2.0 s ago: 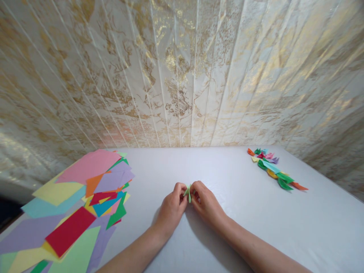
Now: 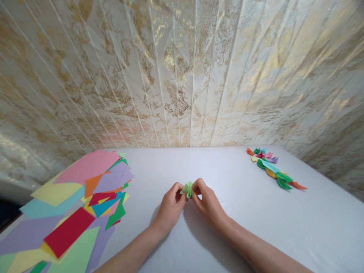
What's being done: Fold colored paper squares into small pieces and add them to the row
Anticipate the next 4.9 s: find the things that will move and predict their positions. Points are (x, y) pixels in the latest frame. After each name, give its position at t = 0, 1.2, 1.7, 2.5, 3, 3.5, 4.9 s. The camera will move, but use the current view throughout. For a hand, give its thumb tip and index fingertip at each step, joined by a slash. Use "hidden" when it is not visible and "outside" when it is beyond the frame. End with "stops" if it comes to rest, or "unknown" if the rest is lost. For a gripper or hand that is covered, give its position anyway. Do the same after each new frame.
right hand: (192, 192)/(193, 194) (191, 194)/(189, 194) (192, 193)/(192, 196) (192, 194)/(189, 196) (193, 195)/(186, 184) stops

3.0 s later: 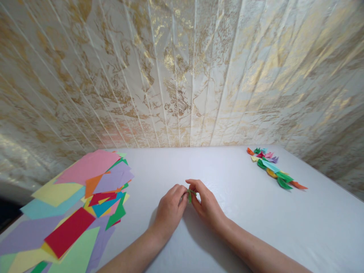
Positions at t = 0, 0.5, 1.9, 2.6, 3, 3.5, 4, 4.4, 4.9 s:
light green folded paper: (189, 196) (189, 195) (187, 187) (185, 187) (184, 187) (184, 189) (184, 189) (186, 192) (184, 188)
left hand: (186, 194)/(189, 199) (188, 194)/(189, 198) (190, 192)/(186, 189) (187, 190)/(184, 191) (191, 192)/(188, 193) (191, 194)/(188, 194) (190, 190)/(188, 194) (187, 187)/(187, 195) (183, 183)/(184, 190)
right hand: (193, 195)/(186, 184) (192, 194)/(186, 184) (190, 193)/(188, 183) (190, 192)/(190, 192) (191, 190)/(190, 194) (190, 189)/(192, 194) (190, 189)/(192, 191) (190, 188)/(192, 194) (188, 192)/(190, 198)

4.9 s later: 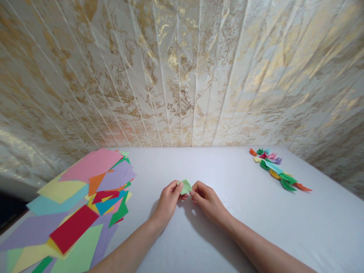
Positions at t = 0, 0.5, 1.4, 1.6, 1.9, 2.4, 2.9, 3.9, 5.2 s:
light green folded paper: (186, 187) (187, 187) (187, 188) (187, 187) (187, 194) (186, 195) (189, 196) (189, 193) (190, 191)
left hand: (185, 183)/(186, 190) (186, 183)/(187, 190) (187, 184)/(188, 193) (187, 185)/(188, 193) (189, 187)/(188, 190) (188, 186)/(186, 192) (189, 189)/(188, 193) (186, 194)/(188, 195) (189, 190)/(188, 192)

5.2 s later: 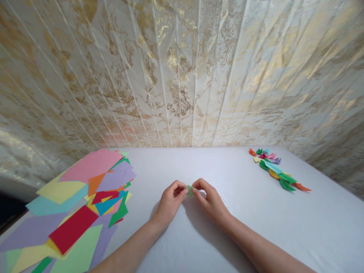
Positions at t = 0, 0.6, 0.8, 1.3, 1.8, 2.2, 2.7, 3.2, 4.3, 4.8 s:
light green folded paper: (190, 191) (190, 193) (190, 193) (188, 191) (189, 190) (189, 190) (188, 189) (188, 190) (187, 184) (187, 184)
right hand: (194, 189)/(192, 193) (196, 195)/(192, 197) (197, 195)/(194, 197) (201, 187)/(199, 189) (194, 188)/(194, 193) (194, 188)/(191, 188) (194, 190)/(194, 190) (190, 189)/(192, 195) (196, 185)/(192, 180) (194, 188)/(191, 186)

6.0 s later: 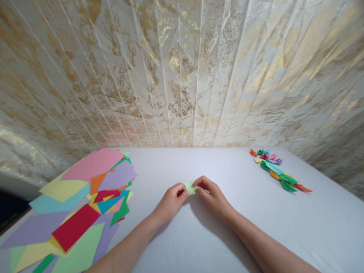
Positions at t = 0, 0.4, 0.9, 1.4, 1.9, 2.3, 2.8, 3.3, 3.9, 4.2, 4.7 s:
left hand: (191, 191)/(186, 198) (190, 200)/(197, 195) (191, 200)/(197, 196) (189, 200)/(197, 196) (190, 199)/(196, 198) (191, 200)/(196, 198) (191, 202)/(198, 195) (191, 203)/(198, 193) (192, 207)/(198, 197) (193, 208)/(198, 197) (184, 196)/(193, 195)
right hand: (198, 188)/(194, 188) (204, 190)/(196, 190) (205, 189)/(197, 189) (205, 190)/(199, 188) (202, 188)/(198, 190) stops

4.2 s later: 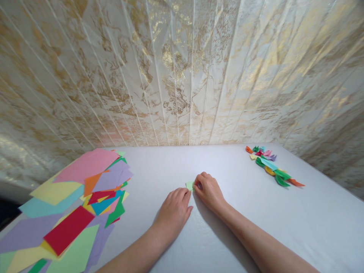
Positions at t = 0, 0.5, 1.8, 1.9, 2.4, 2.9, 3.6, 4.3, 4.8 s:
left hand: (189, 206)/(194, 195) (180, 195)/(189, 194) (182, 201)/(194, 192) (182, 202)/(194, 192) (182, 201)/(195, 193) (183, 201)/(194, 191) stops

